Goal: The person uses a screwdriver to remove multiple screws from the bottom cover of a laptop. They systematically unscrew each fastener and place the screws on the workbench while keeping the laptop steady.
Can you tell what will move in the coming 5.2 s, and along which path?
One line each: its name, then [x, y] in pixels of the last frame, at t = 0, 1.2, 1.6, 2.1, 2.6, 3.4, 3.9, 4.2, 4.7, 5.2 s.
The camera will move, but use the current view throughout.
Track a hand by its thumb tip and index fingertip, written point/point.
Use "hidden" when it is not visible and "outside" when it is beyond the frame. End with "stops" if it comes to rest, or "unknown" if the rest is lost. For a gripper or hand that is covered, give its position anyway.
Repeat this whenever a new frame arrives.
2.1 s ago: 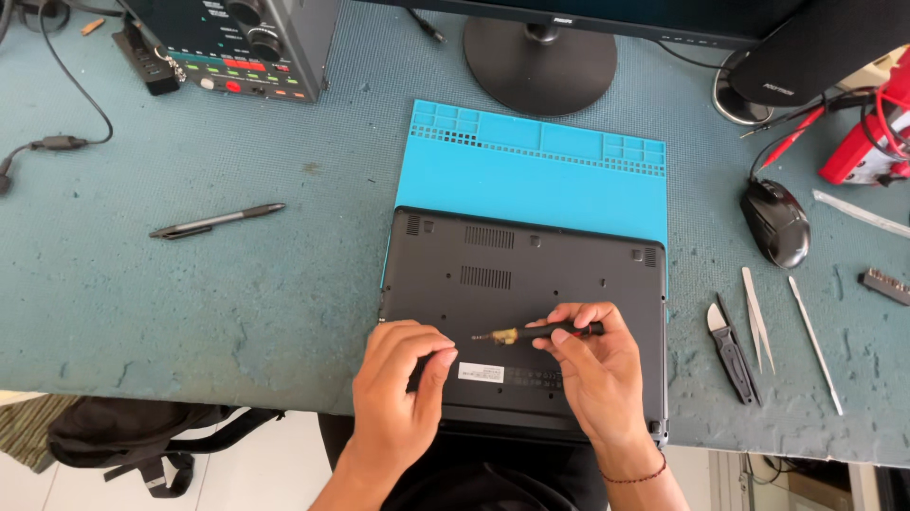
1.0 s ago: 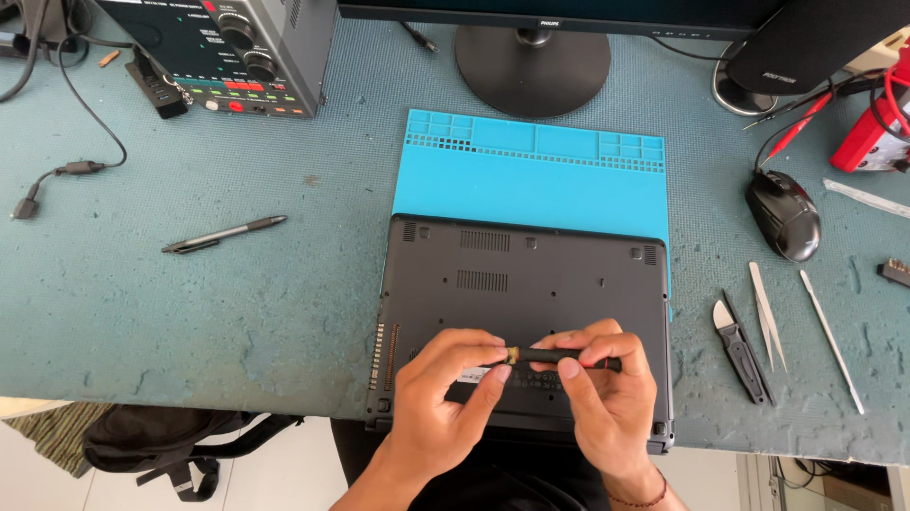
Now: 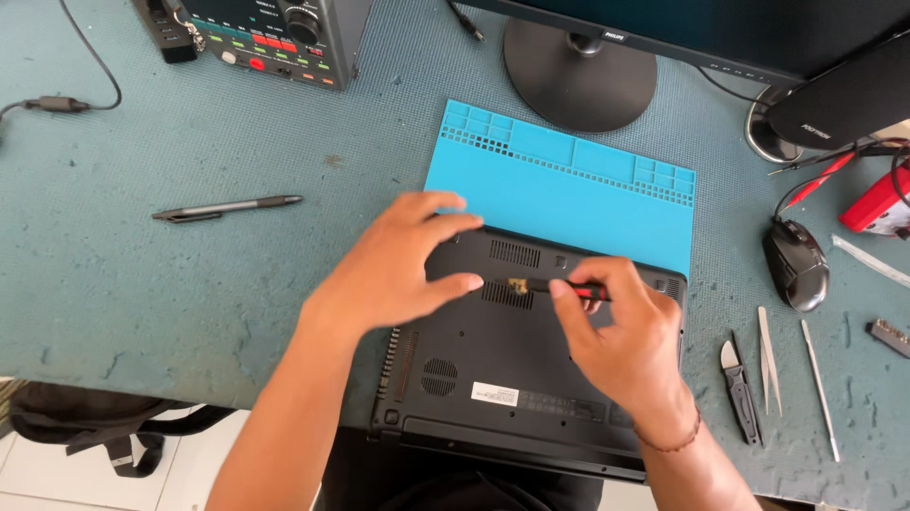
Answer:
black and red precision screwdriver: [552, 288] [490, 279] [484, 278] hidden hidden hidden [493, 278] stops
right hand: [557, 278]/[577, 284] [498, 298]/[486, 305] [475, 306]/[484, 286] [480, 285]/[487, 282] [474, 308]/[480, 288] [480, 285]/[497, 280] [489, 295]/[488, 293] [484, 287]/[482, 281] [481, 277]/[490, 269] [489, 275]/[508, 277]

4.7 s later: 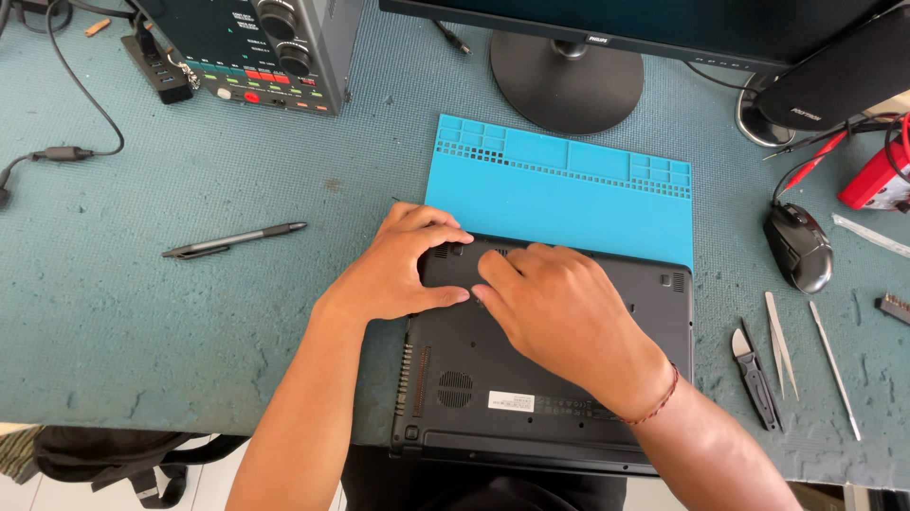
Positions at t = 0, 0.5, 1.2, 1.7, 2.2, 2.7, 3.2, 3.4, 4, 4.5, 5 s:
black and red precision screwdriver: [495, 287] [495, 289] [663, 363] [654, 393] [645, 406] [647, 408] [648, 410] [666, 370] [651, 315] [639, 312] [626, 308]
left hand: [464, 302]/[466, 244] [466, 301]/[467, 244] [469, 296]/[471, 243] [611, 394]/[606, 379] [637, 412]/[639, 422] [652, 426]/[637, 417] [628, 412]/[638, 415] [626, 409]/[623, 364] [617, 397]/[596, 346] [614, 395]/[590, 340] [615, 396]/[592, 339]
right hand: [485, 289]/[493, 279] [493, 287]/[511, 287] [693, 350]/[688, 365] [687, 382]/[678, 392] [679, 398]/[675, 403] [680, 390]/[670, 410] [647, 396]/[655, 408] [675, 370]/[693, 364] [644, 306]/[657, 304] [624, 313]/[639, 333] [633, 302]/[639, 308]

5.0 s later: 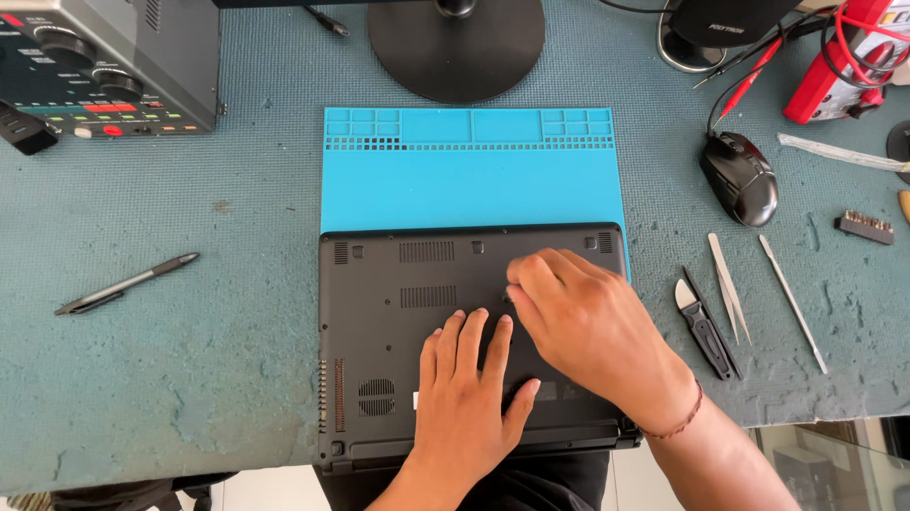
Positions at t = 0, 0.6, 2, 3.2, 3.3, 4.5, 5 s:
black and red precision screwdriver: [512, 290] [514, 290] hidden [532, 291] [527, 289] stops
right hand: [518, 282]/[526, 287] [525, 288]/[523, 285] [535, 284]/[531, 299] [519, 294]/[532, 276] [515, 283]/[552, 273] [538, 297]/[521, 287] [524, 281]/[547, 286]

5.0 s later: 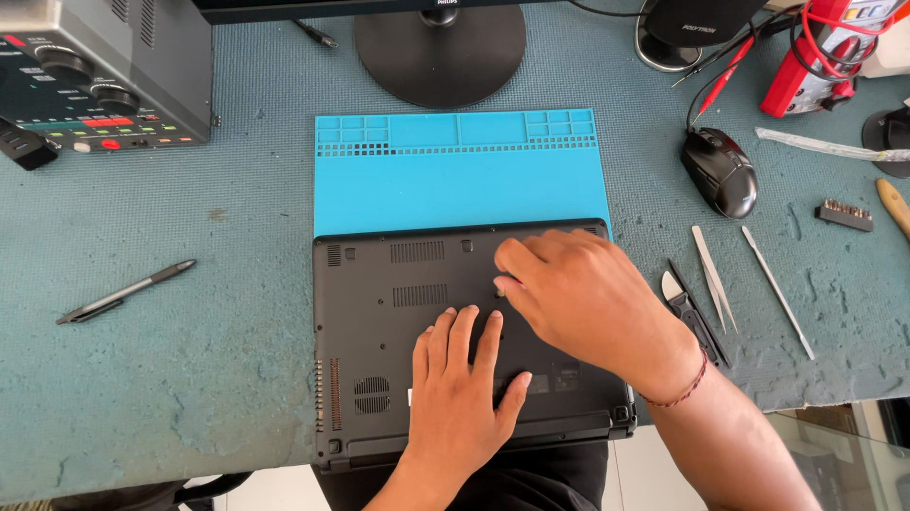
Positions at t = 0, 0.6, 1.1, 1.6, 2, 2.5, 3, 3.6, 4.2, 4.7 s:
black and red precision screwdriver: [506, 285] [588, 307] [569, 364] [572, 417] [591, 416] [641, 382] [677, 259] [658, 257] [650, 262] [643, 265]
left hand: [525, 371]/[494, 317] [500, 365]/[488, 331] [495, 382]/[503, 382] [556, 418]/[547, 418] [553, 414]/[555, 411] [565, 370]/[568, 347] [621, 367]/[590, 301] stops
right hand: [509, 276]/[530, 279] [615, 282]/[617, 287] [592, 344]/[595, 347] [592, 404]/[593, 408] [610, 406]/[616, 413] [649, 371]/[668, 374] [686, 242]/[701, 254] [636, 238]/[682, 267] [663, 277]/[663, 292] [653, 272]/[648, 266]

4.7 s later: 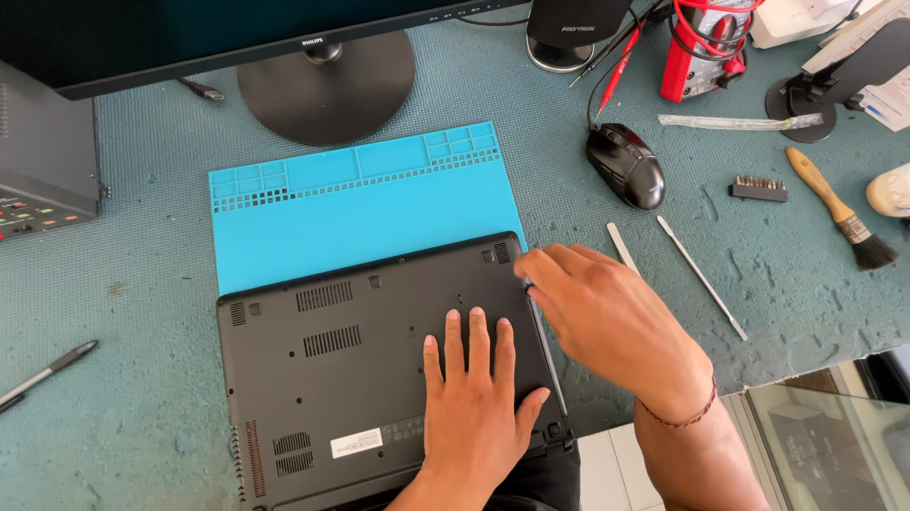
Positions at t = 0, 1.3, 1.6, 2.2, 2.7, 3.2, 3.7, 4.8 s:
black and red precision screwdriver: [532, 284] [539, 279] [541, 276] [550, 273] [538, 282] [543, 276] [541, 281] [549, 276]
right hand: [544, 289]/[536, 285] [543, 267]/[558, 272] [534, 261]/[543, 260] [532, 265]/[559, 263] [547, 286]/[534, 273] [541, 272]/[549, 266] [557, 288]/[539, 264] [539, 273]/[549, 261]

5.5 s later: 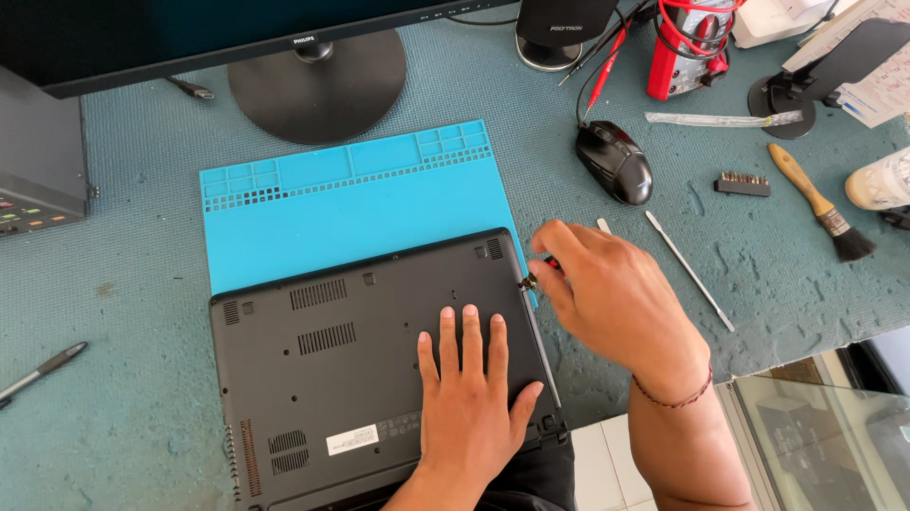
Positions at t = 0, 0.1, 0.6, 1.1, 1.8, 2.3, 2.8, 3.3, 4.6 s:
black and red precision screwdriver: [543, 271] [541, 273] [546, 269] [543, 272] [547, 272] [562, 302] [518, 371] [515, 390] [445, 370]
left hand: [538, 381]/[496, 317] [538, 381]/[497, 317] [538, 380]/[497, 318] [538, 382]/[497, 317] [529, 388]/[493, 323] [503, 387]/[478, 336] [443, 420]/[448, 417] [421, 440]/[423, 451] [439, 434]/[409, 390]
right hand: [540, 263]/[547, 258] [544, 273]/[539, 265] [534, 270]/[544, 252] [543, 268]/[544, 257] [545, 262]/[545, 252] [571, 282]/[582, 275] [528, 338]/[540, 346] [534, 354]/[544, 375] [433, 359]/[458, 370]

